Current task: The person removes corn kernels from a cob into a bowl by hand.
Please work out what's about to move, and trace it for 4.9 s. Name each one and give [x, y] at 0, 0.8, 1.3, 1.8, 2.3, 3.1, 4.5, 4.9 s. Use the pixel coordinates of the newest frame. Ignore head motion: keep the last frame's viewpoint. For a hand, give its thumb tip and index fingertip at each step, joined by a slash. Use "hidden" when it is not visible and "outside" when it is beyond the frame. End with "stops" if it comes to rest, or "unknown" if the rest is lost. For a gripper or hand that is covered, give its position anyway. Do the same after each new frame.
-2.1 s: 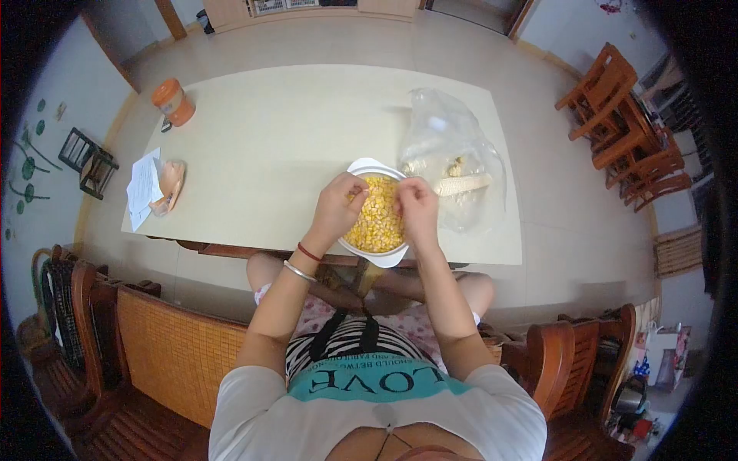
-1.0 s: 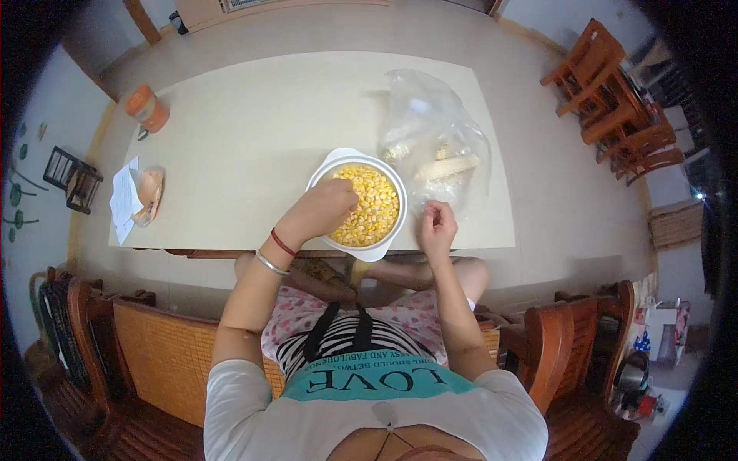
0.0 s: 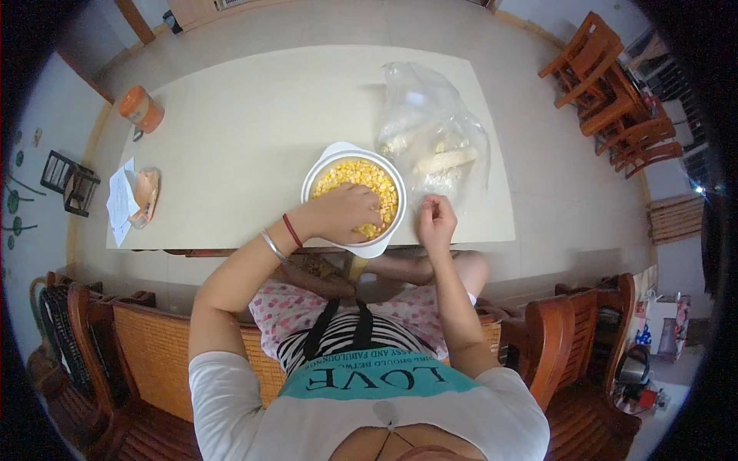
yellow corn kernels: [356, 190] [356, 187] [367, 201] [364, 202] [351, 206] stops
left hand: [364, 236]/[371, 225] [376, 235]/[377, 226] [345, 216]/[336, 212] [347, 199]/[346, 195] [328, 187]/[341, 180] [329, 190]/[341, 184] [325, 184]/[341, 169] [325, 186]/[340, 170]
right hand: [428, 204]/[426, 201] [427, 205]/[426, 201] [428, 204]/[427, 201] [443, 201]/[438, 197] [366, 176]/[365, 164] [352, 190]/[364, 191] [358, 181]/[363, 179] [349, 179]/[348, 191]

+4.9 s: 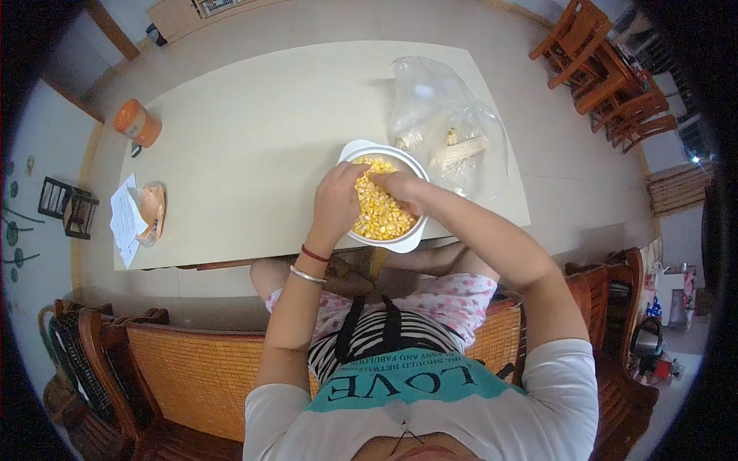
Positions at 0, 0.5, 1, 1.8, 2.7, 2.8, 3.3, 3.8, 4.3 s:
left hand: [350, 186]/[365, 168] [357, 185]/[368, 174] [358, 183]/[368, 175] [370, 188]/[369, 177] [366, 168]/[367, 164] [365, 168]/[367, 164] [365, 171]/[366, 166] [374, 168]/[372, 167] [375, 170]/[374, 167]
right hand: [370, 176]/[368, 189] [371, 166]/[358, 182] [380, 160]/[366, 172] [374, 184]/[366, 181] [374, 188]/[366, 179] [373, 186]/[366, 179] [378, 173]/[375, 170] [381, 172]/[380, 171] [384, 175]/[381, 177]

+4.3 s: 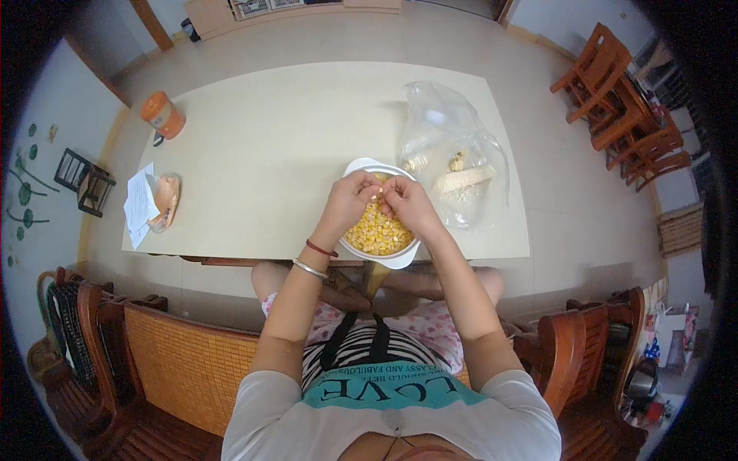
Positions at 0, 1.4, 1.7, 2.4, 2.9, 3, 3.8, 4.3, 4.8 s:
right hand: [385, 194]/[382, 196] [388, 188]/[382, 189] [393, 181]/[387, 186] [482, 177]/[477, 179] [476, 180]/[479, 181] [477, 179]/[479, 179] [388, 193]/[388, 187] [390, 194]/[393, 190] [471, 174]/[472, 175]

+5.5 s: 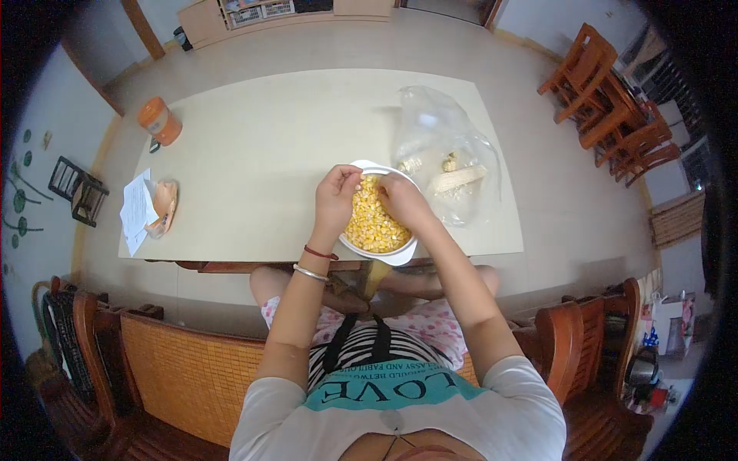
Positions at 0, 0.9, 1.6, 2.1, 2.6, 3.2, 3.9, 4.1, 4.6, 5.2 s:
left hand: [358, 175]/[360, 173] [361, 177]/[363, 175] [377, 190]/[378, 186] stops

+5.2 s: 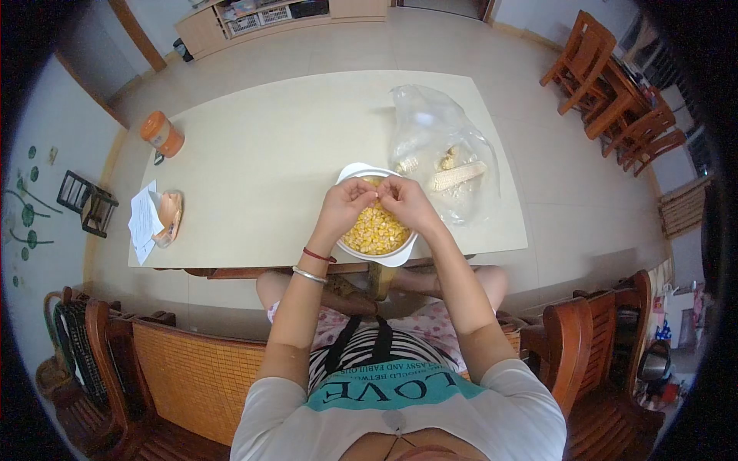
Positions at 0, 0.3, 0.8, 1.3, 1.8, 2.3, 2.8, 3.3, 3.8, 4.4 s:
left hand: [373, 194]/[373, 192] [373, 194]/[374, 192] [372, 193]/[373, 191] [375, 195]/[374, 193] [374, 197]/[372, 194] [361, 183]/[361, 180] [364, 190]/[363, 182] [359, 191]/[363, 186] [359, 190]/[363, 185] [373, 196]/[374, 192]
right hand: [380, 196]/[382, 196] [380, 196]/[382, 196] [379, 195]/[380, 195] [379, 197]/[384, 196] [380, 197]/[384, 194] [476, 171]/[475, 176] [468, 174]/[468, 169] [390, 209]/[389, 211] [389, 205]/[389, 203] [382, 200]/[381, 198]

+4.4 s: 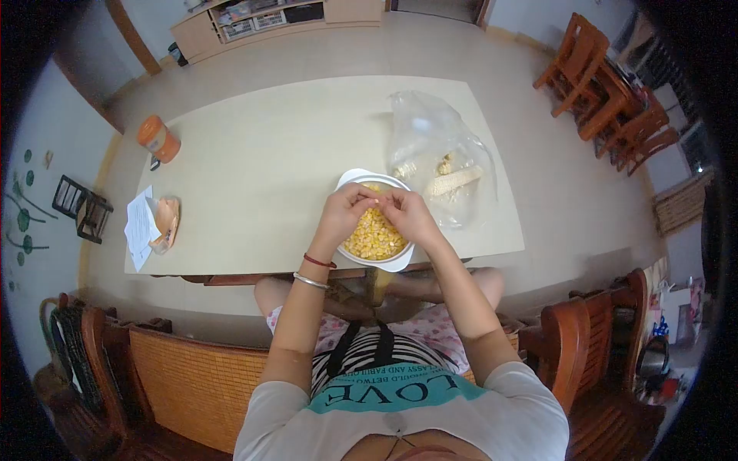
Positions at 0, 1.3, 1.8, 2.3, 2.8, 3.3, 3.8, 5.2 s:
left hand: [373, 202]/[374, 198] [371, 201]/[372, 198] [359, 192]/[362, 190] [358, 191]/[362, 188] [357, 192]/[361, 189] [344, 188]/[348, 184] [343, 187]/[346, 182] [368, 199]/[368, 196]
right hand: [382, 206]/[381, 204] [385, 205]/[383, 202] [468, 184]/[473, 183] [379, 209]/[384, 202] [371, 201]/[366, 209] [375, 187]/[366, 194] [374, 196]/[362, 201] [383, 197]/[375, 197]

